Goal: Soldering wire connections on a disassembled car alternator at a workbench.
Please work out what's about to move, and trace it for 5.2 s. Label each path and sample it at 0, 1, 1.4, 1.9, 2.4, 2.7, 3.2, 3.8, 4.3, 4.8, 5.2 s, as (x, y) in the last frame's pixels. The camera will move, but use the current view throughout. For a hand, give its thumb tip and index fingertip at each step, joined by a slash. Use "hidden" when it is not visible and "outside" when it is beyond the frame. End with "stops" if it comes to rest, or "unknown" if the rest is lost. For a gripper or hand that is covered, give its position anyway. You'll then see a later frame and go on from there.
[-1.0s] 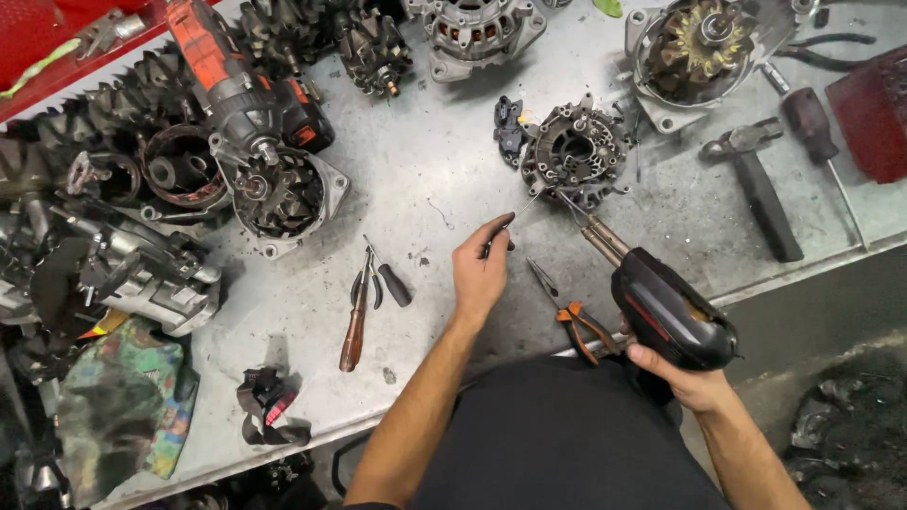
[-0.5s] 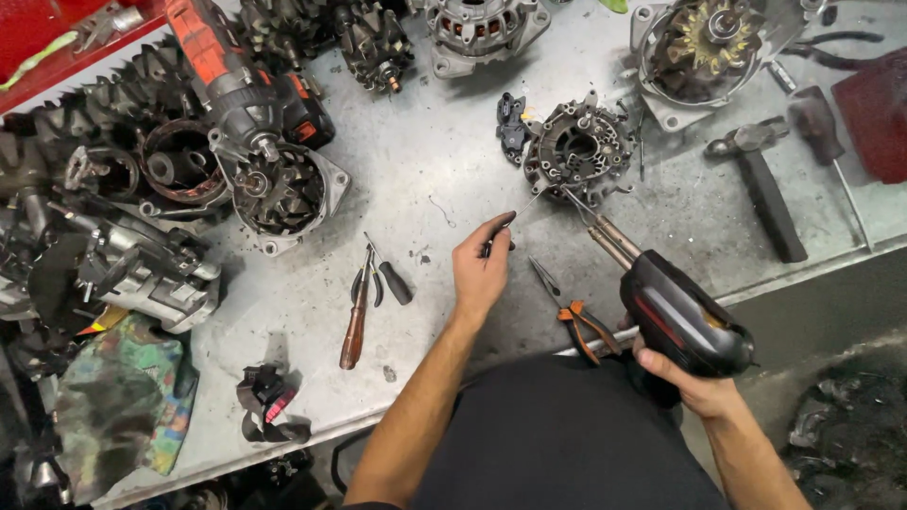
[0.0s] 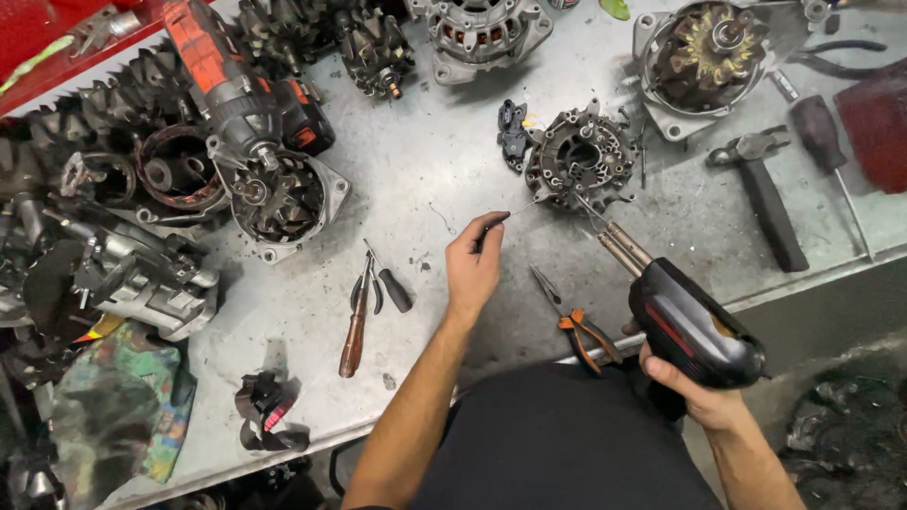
black soldering gun: (689, 319) (672, 311) (675, 316) (670, 313) (670, 314) (672, 316) (689, 324) (742, 345) (747, 369) (739, 369) (728, 361)
small black-handled screwdriver: (490, 227) (494, 218) (495, 217) (497, 218) (499, 217) (495, 217) (482, 225) (504, 193) (540, 247) (559, 246) (559, 244)
round alternator rear housing with rectifier: (581, 160) (581, 160) (581, 160) (581, 160) (581, 160) (581, 160) (581, 160) (575, 162) (601, 181) stops
left hand: (497, 227)/(507, 215) (502, 217)/(513, 205) (501, 216)/(513, 204) (503, 218)/(515, 206) (505, 217)/(519, 204) (501, 217)/(513, 205) (489, 224)/(500, 213) (516, 178)/(509, 203) (544, 246)/(549, 240) (566, 248)/(574, 241) (564, 249)/(573, 241)
right hand: (646, 362)/(645, 340) (635, 356)/(634, 332) (638, 360)/(637, 336) (633, 358)/(633, 335) (634, 357)/(635, 342) (636, 359)/(637, 339) (648, 370)/(644, 350) (697, 387)/(675, 334) (708, 409)/(696, 354) (700, 409)/(677, 368) (689, 399)/(682, 379)

